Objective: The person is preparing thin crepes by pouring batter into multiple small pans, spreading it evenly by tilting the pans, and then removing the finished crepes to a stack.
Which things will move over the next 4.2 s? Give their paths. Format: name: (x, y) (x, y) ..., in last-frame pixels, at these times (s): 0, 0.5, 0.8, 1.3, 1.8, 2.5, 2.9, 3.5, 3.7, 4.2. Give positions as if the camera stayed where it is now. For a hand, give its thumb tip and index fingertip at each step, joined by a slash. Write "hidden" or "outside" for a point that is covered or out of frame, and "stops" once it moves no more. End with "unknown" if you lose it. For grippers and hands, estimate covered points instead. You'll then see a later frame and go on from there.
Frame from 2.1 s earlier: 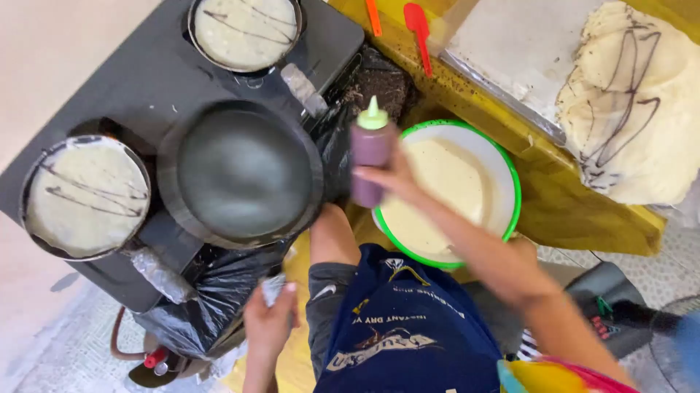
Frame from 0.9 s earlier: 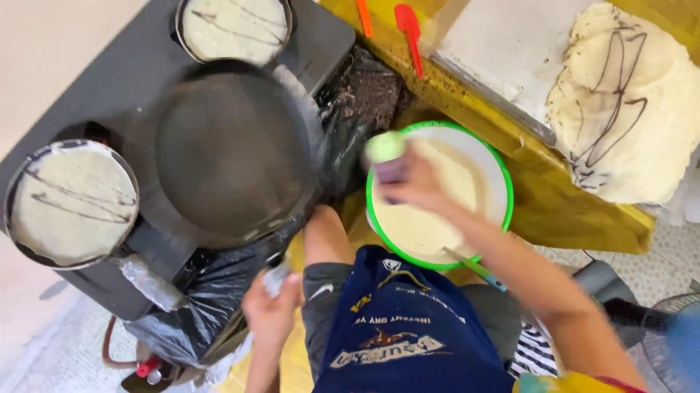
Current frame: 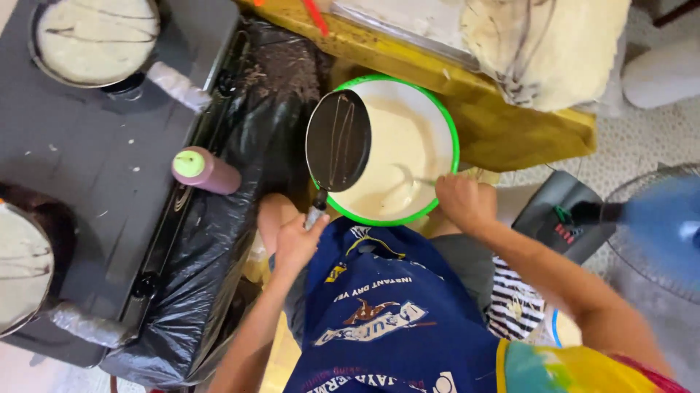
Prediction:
small black frying pan with wrapped handle: (338, 142) (350, 142) (350, 130) (337, 133) (379, 140) (394, 148) (419, 151) (378, 140) (392, 137) (360, 132)
ladle with green handle: (424, 181) (439, 165) (412, 147) (403, 125) (419, 131) (468, 142) (457, 133) (456, 136) (438, 148) (457, 178)
left hand: (324, 216)/(313, 233) (326, 201)/(318, 215) (329, 187)/(326, 207) (326, 211)/(339, 228) (343, 187)/(343, 211) (355, 228)/(351, 240) (368, 238)/(366, 251) (358, 230)/(356, 239) (371, 235)/(364, 238) (333, 218)/(305, 215)
right hand: (450, 189)/(449, 191) (497, 191)/(488, 173) (470, 180)/(459, 157) (471, 155)/(445, 133) (462, 181)/(461, 149) (504, 191)/(497, 165) (496, 185)/(486, 155) (483, 191)/(499, 167) (468, 189)/(478, 165) (476, 218)/(482, 201)

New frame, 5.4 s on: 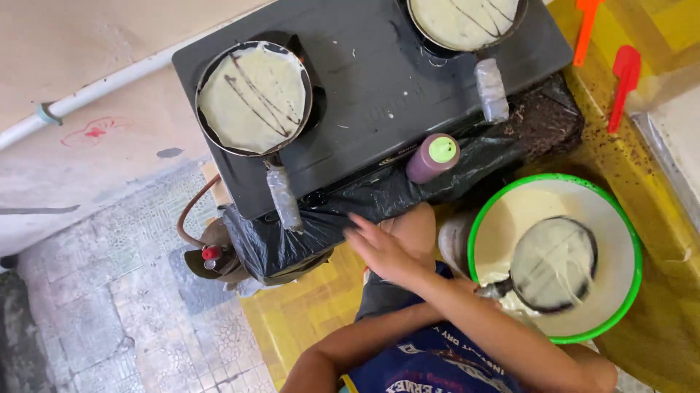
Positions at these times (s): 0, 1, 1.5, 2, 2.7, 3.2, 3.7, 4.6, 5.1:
small black frying pan with wrapped handle: (553, 264) (247, 103) hidden hidden (237, 124) stops
small black frying pan with wrapped handle: (254, 98) (583, 186) outside outside (375, 123) (362, 163) (546, 263) (374, 138) (615, 346)
chocolate sauce squeeze bottle with green cap: (432, 159) (432, 159) (432, 159) (432, 159) (456, 191) (474, 215) (578, 333) (457, 219) (410, 175)
left hand: (446, 265)/(449, 268) (263, 183)/(273, 189) unknown
right hand: (360, 238)/(357, 225) (616, 324)/(572, 285) outside outside (448, 236)/(441, 256) (454, 226)/(486, 192) (582, 346)/(600, 313) (413, 195)/(436, 165) outside

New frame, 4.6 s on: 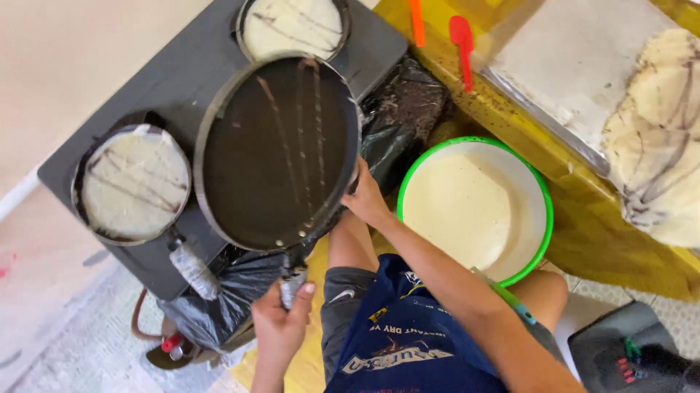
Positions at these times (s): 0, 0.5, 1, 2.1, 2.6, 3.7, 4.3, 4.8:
small black frying pan with wrapped handle: (279, 153) (586, 275) (581, 256) (463, 207) (468, 186) (503, 227) (524, 228) (535, 237)
chocolate sauce squeeze bottle with green cap: (391, 203) (338, 177) stops
ladle with green handle: (501, 293) (501, 293) (501, 293) (558, 277) (573, 248) (557, 251) (590, 258) (601, 254)
left hand: (311, 287)/(306, 297) (456, 325)/(441, 319) (485, 317)/(471, 318) (412, 251)/(390, 256) (429, 237)/(416, 254) (460, 252)/(441, 264) (457, 281)/(447, 294) (462, 287)/(450, 301)
right hand: (341, 192)/(351, 157) (675, 248)/outside outside (611, 328)/(619, 313) (606, 304)/(621, 286) (574, 301)/(589, 290) (620, 329)/(637, 310) (615, 324)/(635, 308)

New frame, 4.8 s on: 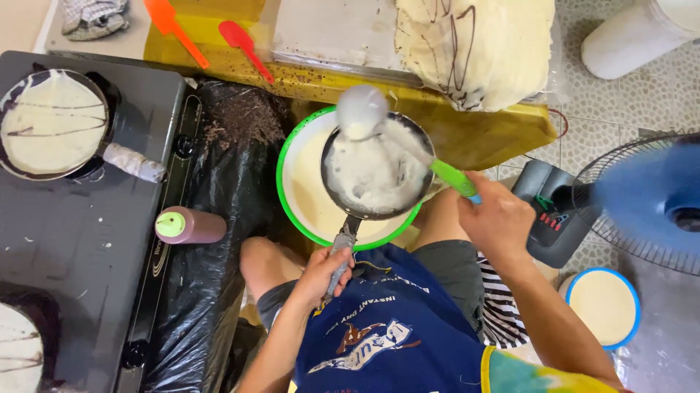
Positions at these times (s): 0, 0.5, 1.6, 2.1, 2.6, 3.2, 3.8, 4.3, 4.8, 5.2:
small black frying pan with wrapped handle: (377, 166) (342, 154) (329, 163) (329, 185) (302, 172) (110, 115) (66, 146) (69, 130) (56, 135) (56, 135)
small black frying pan with wrapped handle: (52, 124) (52, 124) (52, 124) (52, 124) (52, 124) (57, 34) (373, 105) (450, 11) (319, 24) (112, 281)
ladle with green handle: (416, 151) (427, 164) (426, 174) (397, 219) (408, 221) stops
left hand: (348, 245)/(350, 262) (319, 241)/(323, 257) (316, 243)/(298, 255) (290, 244)/(289, 249) (310, 244)/(308, 254) (191, 167)/(209, 175) (133, 166)/(158, 165) (125, 162)/(155, 155) (281, 197)/(290, 172) (237, 341)/(225, 331)
right hand: (464, 196)/(467, 174) (488, 212)/(484, 188) (470, 214)/(480, 198) (429, 232)/(422, 218) (359, 183)/(363, 164) (121, 90)/(119, 105) (427, 158)/(421, 168) (499, 72)/(504, 39) (390, 114)/(374, 132) (233, 236)/(242, 219)

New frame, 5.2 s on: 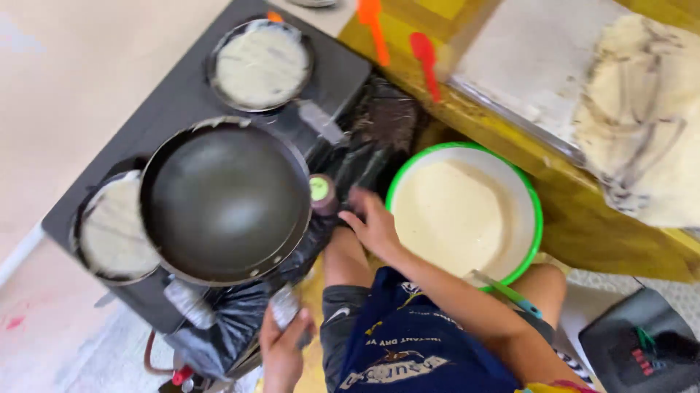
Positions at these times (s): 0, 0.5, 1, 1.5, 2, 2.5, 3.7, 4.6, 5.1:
small black frying pan with wrapped handle: (225, 201) (337, 207) (452, 221) (225, 199) (360, 193) (435, 205) (447, 173) (496, 218) (515, 223)
chocolate sauce squeeze bottle with green cap: (322, 193) (419, 224) (507, 249) (364, 192) (302, 197) stops
ladle with green handle: (503, 290) (503, 290) (503, 290) (503, 290) (503, 290) (546, 249) (533, 229) (570, 237) (579, 239)
left hand: (307, 311)/(300, 296) (340, 303)/(335, 314) (421, 299)/(411, 310) (293, 304)/(290, 310) (355, 305)/(346, 307) (395, 260)/(370, 260) (424, 257)/(424, 269) (434, 276)/(424, 285) (445, 293)/(437, 297)
right hand: (344, 218)/(356, 207) (395, 240)/(412, 192) (502, 278)/(520, 237) (347, 213)/(370, 171) (457, 252)/(470, 233) (586, 273)/(583, 272) (598, 287)/(589, 261) (593, 296)/(608, 273) (615, 302)/(630, 280)

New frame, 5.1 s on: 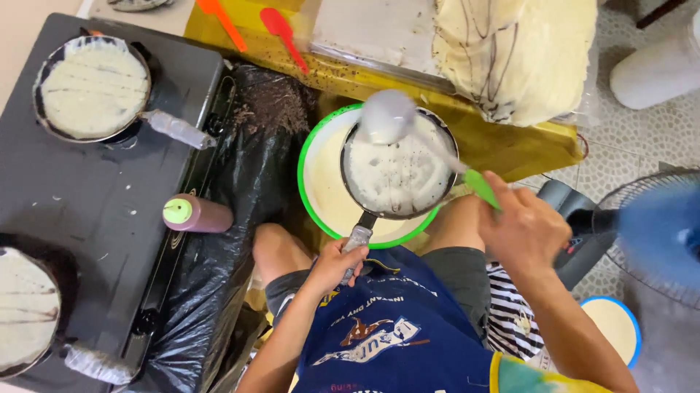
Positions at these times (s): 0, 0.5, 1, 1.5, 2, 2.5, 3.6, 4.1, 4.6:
small black frying pan with wrapped handle: (22, 311) (22, 311) (22, 311) (22, 311) (19, 302) (21, 178) outside (195, 210) (187, 248)
small black frying pan with wrapped handle: (399, 163) (367, 169) (377, 189) (372, 180) (343, 162) (18, 289) (34, 303) stops
chocolate sauce squeeze bottle with green cap: (198, 214) (198, 214) (198, 214) (198, 214) (198, 214) (198, 214) (198, 214) (232, 206) (267, 197)
ladle with green handle: (443, 155) (465, 152) (437, 230) (427, 226) (435, 230) (435, 230) (435, 230) (435, 230) hidden
left hand: (367, 250)/(363, 256) (333, 243)/(314, 252) (297, 239)/(293, 232) (312, 239)/(312, 240) (300, 258)/(286, 261) (102, 340)/(123, 337) unknown
right hand: (487, 198)/(489, 175) (494, 201)/(506, 184) (442, 238)/(448, 233) (431, 231)/(454, 228) (70, 361)/(89, 369) (135, 260)/(135, 287) (554, 79)/(569, 38) (306, 252)/(310, 264) (250, 209)/(263, 172)

